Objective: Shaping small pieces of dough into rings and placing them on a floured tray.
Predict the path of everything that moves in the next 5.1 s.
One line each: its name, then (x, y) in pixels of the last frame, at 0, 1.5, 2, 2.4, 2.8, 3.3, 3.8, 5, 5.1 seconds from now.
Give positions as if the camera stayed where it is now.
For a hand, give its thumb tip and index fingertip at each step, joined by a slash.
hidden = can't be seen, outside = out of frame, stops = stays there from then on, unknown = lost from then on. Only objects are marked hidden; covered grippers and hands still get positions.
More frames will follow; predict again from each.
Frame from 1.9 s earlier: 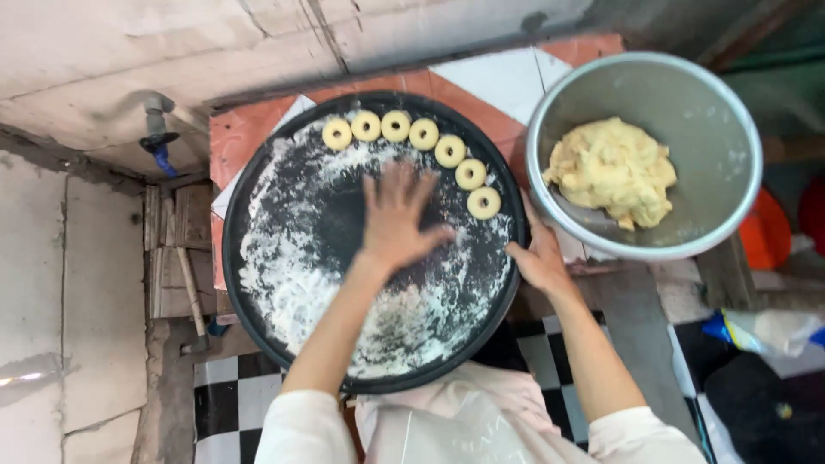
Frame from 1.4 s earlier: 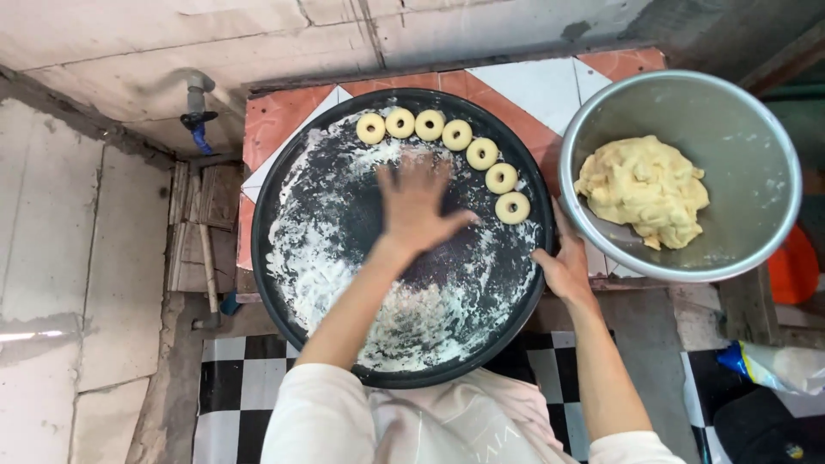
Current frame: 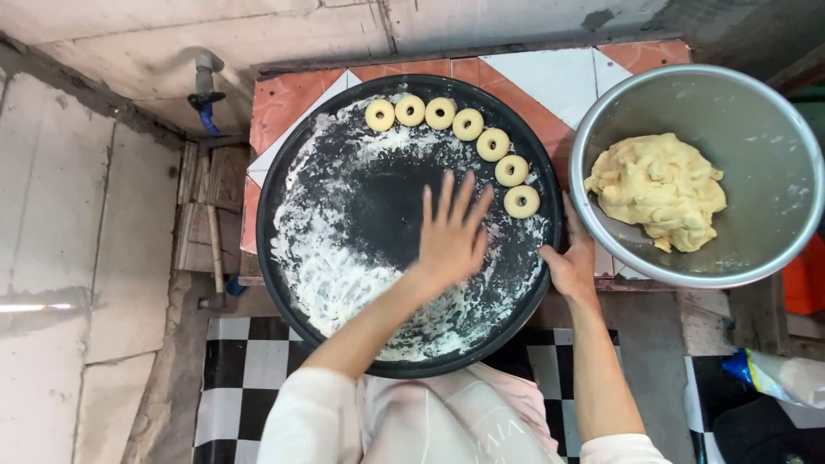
left hand: (484, 228)/(494, 185) (478, 203)/(456, 161) (489, 209)/(465, 158) (487, 238)/(465, 185) (393, 201)/(384, 169) (389, 200)/(384, 165) (425, 211)/(400, 168) (476, 238)/(467, 191) (498, 213)/(485, 169)

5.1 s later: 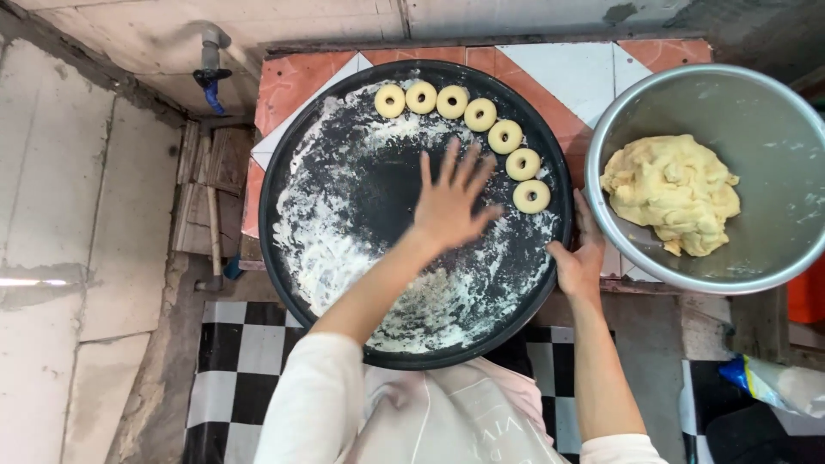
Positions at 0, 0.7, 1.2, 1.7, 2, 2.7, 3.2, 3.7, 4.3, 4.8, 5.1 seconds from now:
left hand: (505, 206)/(495, 160) (446, 180)/(407, 133) (472, 178)/(437, 132) (460, 172)/(431, 132) (490, 237)/(469, 180) (490, 191)/(469, 137) (483, 198)/(476, 155) (480, 238)/(475, 194) (482, 219)/(473, 165) (503, 226)/(493, 162) (432, 217)/(394, 158)

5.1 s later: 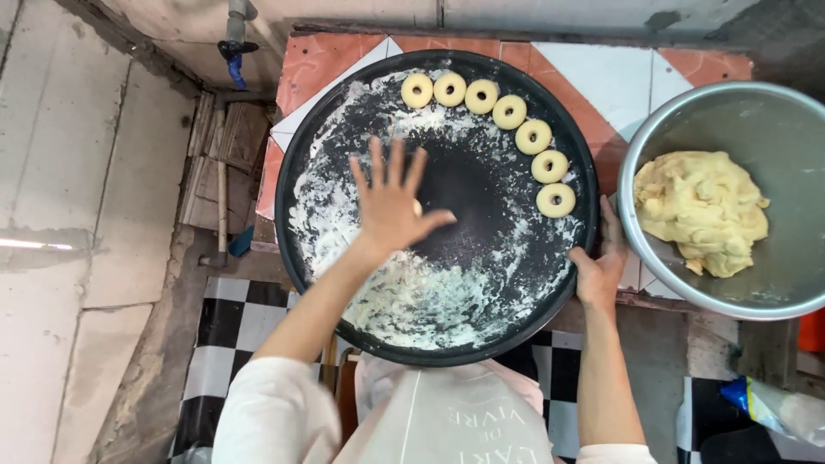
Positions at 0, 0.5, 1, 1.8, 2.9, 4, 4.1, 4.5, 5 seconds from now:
small ball of pale yellow dough: (416, 208) (412, 192) (407, 189) (397, 186) hidden hidden hidden (429, 208) (428, 206)
left hand: (457, 213)/(423, 147) (446, 184)/(413, 130) (447, 161)/(412, 113) (372, 138)/(403, 176) (470, 184)/(444, 132) (478, 226)/(447, 160) (502, 271)/(489, 196) (470, 212)/(438, 149) (468, 208)/(431, 143)
right hand: (570, 256)/(604, 198) (570, 255)/(603, 197) (571, 258)/(603, 199) (573, 255)/(605, 197) (571, 258)/(603, 198) (578, 273)/(614, 219) stops

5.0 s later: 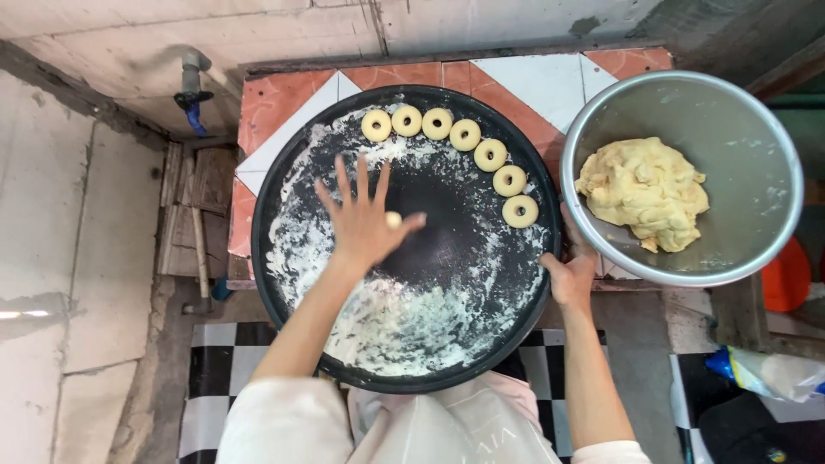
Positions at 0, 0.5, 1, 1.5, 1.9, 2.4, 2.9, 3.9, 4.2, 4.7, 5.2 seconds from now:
left hand: (429, 217)/(387, 162) (415, 189)/(390, 155) (420, 190)/(393, 156) (430, 194)/(401, 157) (470, 237)/(451, 198) (470, 249)/(458, 209) (441, 257)/(438, 221) (401, 237)/(386, 201) (460, 205)/(436, 167) (480, 224)/(465, 178) (494, 232)/(472, 181)

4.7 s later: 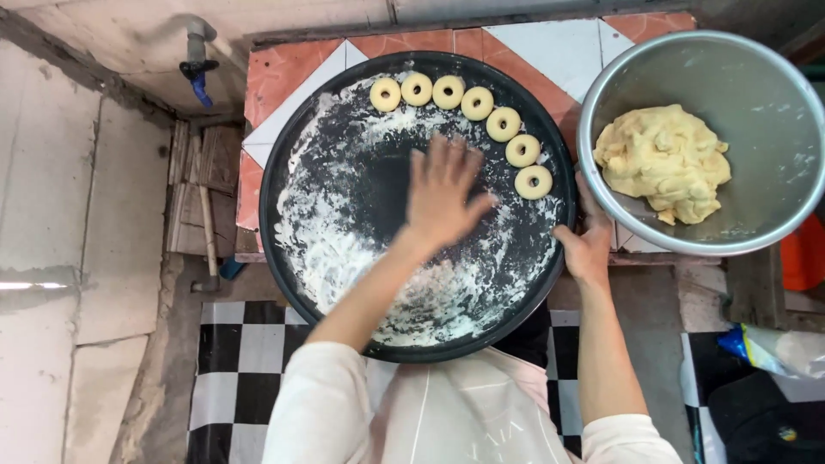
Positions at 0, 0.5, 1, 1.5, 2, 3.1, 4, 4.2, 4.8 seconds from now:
small ball of pale yellow dough: hidden hidden hidden hidden hidden (425, 256) (405, 281) (400, 287) (414, 270)
left hand: (495, 194)/(480, 146) (510, 201)/(487, 150) (510, 215)/(488, 159) (461, 234)/(474, 191) (441, 218)/(437, 182) (393, 189)/(411, 184) (349, 214)/(443, 161) (366, 216)/(435, 197) (327, 222)/(409, 156)
right hand: (558, 233)/(580, 173) (557, 231)/(580, 175) (556, 229)/(580, 172) (555, 231)/(579, 173) (556, 231)/(578, 173) (416, 200)/(403, 154) (418, 230)/(436, 157) (374, 297)/(372, 220) (378, 286)/(383, 211)

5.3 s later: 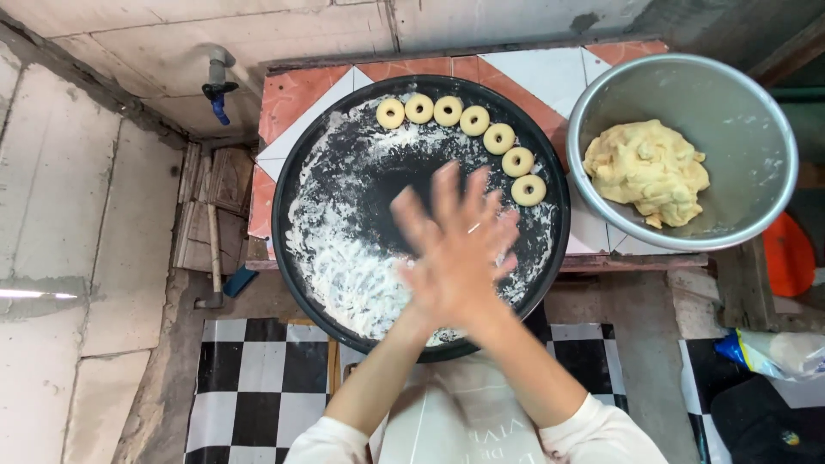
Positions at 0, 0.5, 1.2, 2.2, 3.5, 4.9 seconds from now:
left hand: (408, 213)/(464, 187) (390, 224)/(449, 194) (418, 227)/(474, 195) (399, 231)/(414, 170) (388, 230)/(388, 172) (348, 260)/(375, 198)
right hand: (394, 260)/(398, 194) (426, 228)/(444, 162) (424, 231)/(436, 168) (409, 252)/(430, 180) (391, 258)/(410, 191) (367, 275)/(371, 207)

